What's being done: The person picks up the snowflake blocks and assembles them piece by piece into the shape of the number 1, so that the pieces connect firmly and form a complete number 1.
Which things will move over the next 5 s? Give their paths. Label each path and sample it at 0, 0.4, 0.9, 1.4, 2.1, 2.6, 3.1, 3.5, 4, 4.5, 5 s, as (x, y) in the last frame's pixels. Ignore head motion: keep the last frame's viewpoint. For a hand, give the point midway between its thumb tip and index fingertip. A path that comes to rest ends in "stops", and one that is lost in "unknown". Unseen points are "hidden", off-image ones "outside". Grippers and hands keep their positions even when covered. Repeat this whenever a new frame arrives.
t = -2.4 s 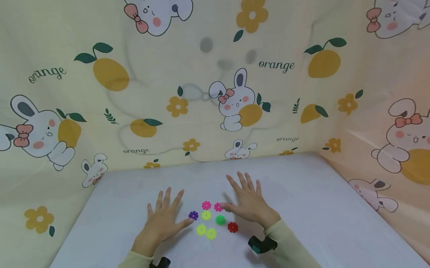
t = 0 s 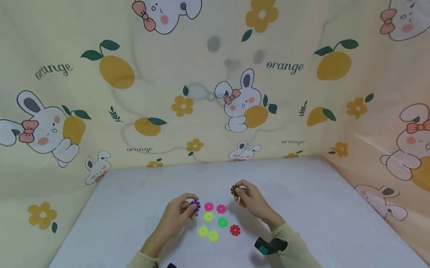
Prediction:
purple snowflake block: (196, 205) (197, 200) (200, 201) (204, 203) (204, 204) (205, 205) (205, 207) (205, 206) (204, 207) (201, 207) (189, 202)
brown snowflake block: (235, 190) (230, 189) (222, 192) (215, 199) (213, 201) (213, 204) (212, 206) (211, 204) (212, 202) (209, 204) (197, 199)
left hand: (201, 202) (202, 198) (206, 197) (208, 199) (208, 199) (209, 200) (210, 203) (210, 203) (216, 200) (217, 204) (207, 199)
right hand: (238, 190) (231, 190) (225, 195) (217, 200) (216, 202) (216, 206) (215, 209) (213, 204) (217, 199) (216, 202) (216, 203)

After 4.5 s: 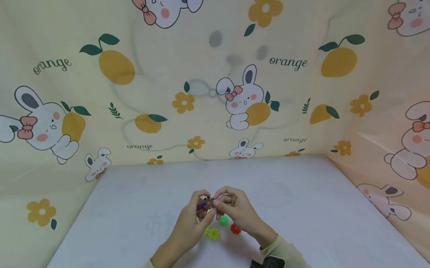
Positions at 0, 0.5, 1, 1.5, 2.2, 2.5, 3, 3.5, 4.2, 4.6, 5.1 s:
purple snowflake block: (202, 205) (189, 200) (186, 198) (187, 198) (189, 198) (189, 198) (194, 201) (196, 200) (196, 202) stops
brown snowflake block: (210, 203) (198, 198) (196, 196) (195, 195) (198, 195) (198, 195) (204, 199) (206, 200) stops
yellow snowflake block: (214, 234) (214, 234) (214, 234) (215, 235) (220, 203) (221, 198) (219, 197) (218, 198) (215, 200) stops
left hand: (218, 203) (208, 197) (205, 195) (206, 195) (207, 195) (207, 195) (211, 198) (214, 199) (213, 201) stops
right hand: (217, 201) (217, 201) (216, 233) (219, 233) (223, 202) (222, 198) (220, 198) (219, 197) (216, 202) (216, 205) (216, 206)

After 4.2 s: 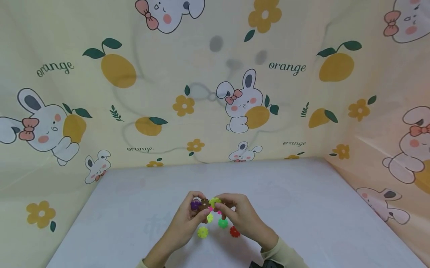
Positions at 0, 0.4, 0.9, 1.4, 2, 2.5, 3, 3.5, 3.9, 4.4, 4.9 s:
purple snowflake block: (196, 205) (195, 206) (196, 207) (198, 206) (196, 206) (198, 209) (195, 214) (194, 217) (189, 214) stops
brown snowflake block: (205, 204) (204, 205) (205, 205) (206, 205) (204, 204) (205, 204) (202, 207) (199, 210) (195, 207) stops
yellow snowflake block: (215, 203) (214, 204) (214, 204) (214, 203) (212, 202) (212, 203) (211, 206) (209, 209) (203, 205) stops
right hand: (215, 204) (215, 207) (216, 209) (215, 208) (218, 202) (219, 203) (217, 206) (217, 206) (224, 200) (227, 206) (225, 210)

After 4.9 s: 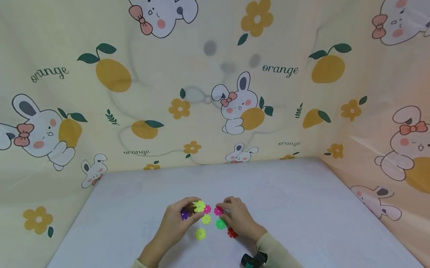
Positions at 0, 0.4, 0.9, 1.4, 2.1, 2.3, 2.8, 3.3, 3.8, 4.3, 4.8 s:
pink snowflake block: (218, 211) (221, 212) (218, 204) (217, 201) (213, 203) (213, 203) (213, 205) (211, 206) stops
right hand: (222, 211) (224, 211) (219, 202) (219, 198) (216, 200) (216, 201) (216, 202) (216, 204) (216, 205) (215, 204) (215, 201)

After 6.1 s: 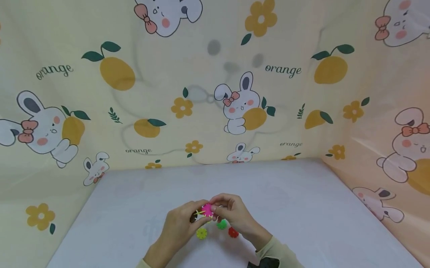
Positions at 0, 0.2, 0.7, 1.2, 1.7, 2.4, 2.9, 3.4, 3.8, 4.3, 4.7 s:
green snowflake block: (222, 225) (222, 225) (222, 225) (222, 225) (222, 222) (220, 205) (220, 203) (217, 204) stops
right hand: (213, 205) (215, 202) (220, 215) (224, 221) (225, 221) (224, 205) (223, 202) (221, 203) (220, 203) (218, 205) (218, 206)

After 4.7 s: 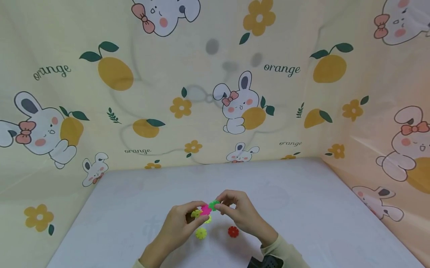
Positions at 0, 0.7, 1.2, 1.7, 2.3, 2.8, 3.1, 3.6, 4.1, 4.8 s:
brown snowflake block: (189, 217) (190, 217) (188, 216) (187, 215) (183, 213) (184, 213) (182, 212) hidden hidden hidden
yellow snowflake block: (196, 214) (197, 214) (193, 212) (192, 210) (189, 209) (189, 209) (188, 208) (186, 206) (185, 211) (186, 211)
pink snowflake block: (206, 210) (206, 211) (203, 208) (202, 206) (198, 204) (198, 205) (196, 202) (193, 201) (193, 205) hidden
green snowflake block: (214, 205) (213, 205) (210, 203) (208, 200) (205, 199) (205, 199) (203, 197) (198, 193) (196, 197) (200, 202)
yellow snowflake block: (201, 233) (201, 233) (201, 233) (201, 233) (201, 233) (201, 233) (203, 233) (207, 219) (213, 203) (216, 199)
left hand: (213, 212) (213, 212) (209, 209) (209, 206) (206, 204) (206, 204) (204, 201) (200, 191) (204, 197) (206, 201)
right hand: (217, 206) (216, 208) (219, 201) (222, 200) (208, 223) (203, 233) (204, 234) (210, 217) (213, 201) (219, 196)

